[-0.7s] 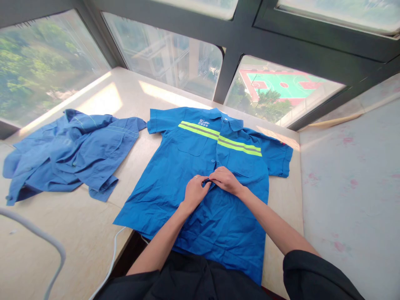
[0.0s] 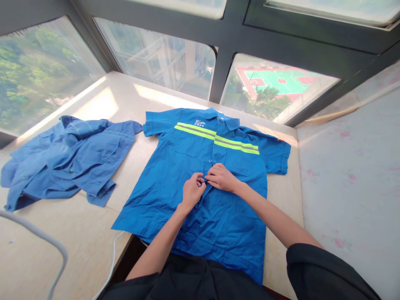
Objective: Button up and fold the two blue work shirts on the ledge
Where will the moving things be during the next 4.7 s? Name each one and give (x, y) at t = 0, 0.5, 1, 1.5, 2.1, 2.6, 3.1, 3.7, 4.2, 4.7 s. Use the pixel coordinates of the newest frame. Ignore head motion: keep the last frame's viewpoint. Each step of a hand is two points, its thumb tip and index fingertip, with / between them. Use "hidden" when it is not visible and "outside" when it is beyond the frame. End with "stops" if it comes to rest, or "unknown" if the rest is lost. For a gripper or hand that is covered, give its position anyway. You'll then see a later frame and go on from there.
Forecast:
left hand: (203, 184)/(203, 176) (203, 183)/(206, 178) (203, 183)/(206, 180) (203, 183)/(204, 180) (203, 185)/(206, 181) (203, 184)/(207, 183) (203, 184)/(205, 182) (202, 180)/(203, 183) (201, 180)/(201, 183) (198, 193)/(200, 182)
right hand: (207, 181)/(206, 180) (208, 180)/(204, 179) (207, 180)/(204, 179) (207, 181)/(204, 180) (208, 181)/(205, 181) (209, 181)/(207, 183) (209, 180)/(206, 181) (204, 184)/(207, 184) (205, 182)/(207, 182) (216, 190)/(216, 178)

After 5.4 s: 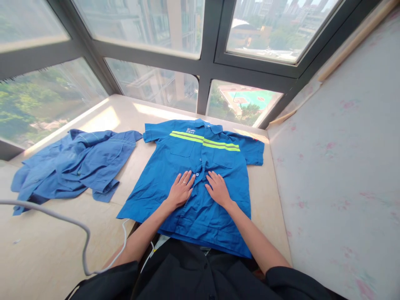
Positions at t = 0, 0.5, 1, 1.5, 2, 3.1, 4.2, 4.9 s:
left hand: (191, 188)/(195, 176) (192, 187)/(192, 174) (192, 185)/(191, 173) (192, 186)/(190, 173) (192, 186)/(190, 173) (191, 181)/(189, 174) (203, 163)/(203, 165) (197, 165)/(197, 166)

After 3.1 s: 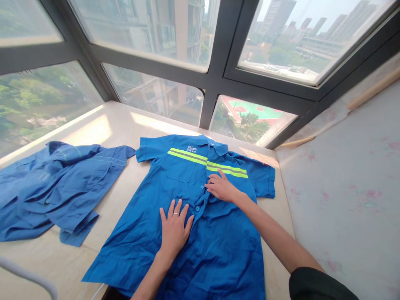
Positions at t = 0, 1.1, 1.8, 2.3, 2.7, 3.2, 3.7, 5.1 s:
left hand: (190, 215)/(188, 205) (206, 191)/(205, 192) (198, 192)/(198, 193) (200, 190)/(198, 189) (201, 189)/(202, 189) (200, 188)/(202, 189) (202, 186)/(204, 187) (202, 191)/(205, 187)
right hand: (208, 190)/(205, 189) (218, 192)/(211, 189) (206, 189)/(204, 188) (203, 187)/(201, 187) (207, 190)/(206, 190) (206, 190)/(205, 192) (208, 190)/(206, 192) (206, 187)/(204, 187)

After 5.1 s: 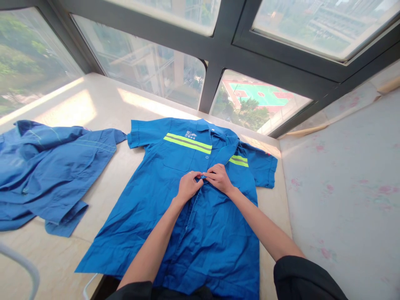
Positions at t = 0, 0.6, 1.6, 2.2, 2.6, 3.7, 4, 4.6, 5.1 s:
right hand: (204, 176)/(203, 176) (206, 176)/(202, 177) (205, 176)/(201, 175) (206, 177)/(202, 176) (207, 177)/(202, 176) (202, 179)/(202, 178) (202, 177)/(201, 176) (204, 176)/(201, 176) (216, 179)/(213, 172)

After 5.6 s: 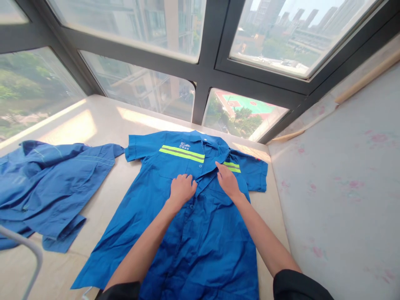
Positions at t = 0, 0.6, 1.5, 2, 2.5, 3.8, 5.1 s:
blue work shirt with yellow reflective stripes: (189, 210) (193, 204) stops
left hand: (194, 182)/(192, 179) (198, 166)/(200, 166) (201, 163)/(201, 163) (201, 163)/(202, 164) (202, 161)/(201, 162) (199, 168)/(202, 162) (199, 166)/(201, 165)
right hand: (219, 173)/(213, 163) (206, 161)/(202, 160) (204, 162)/(203, 164) (205, 164)/(200, 163) stops

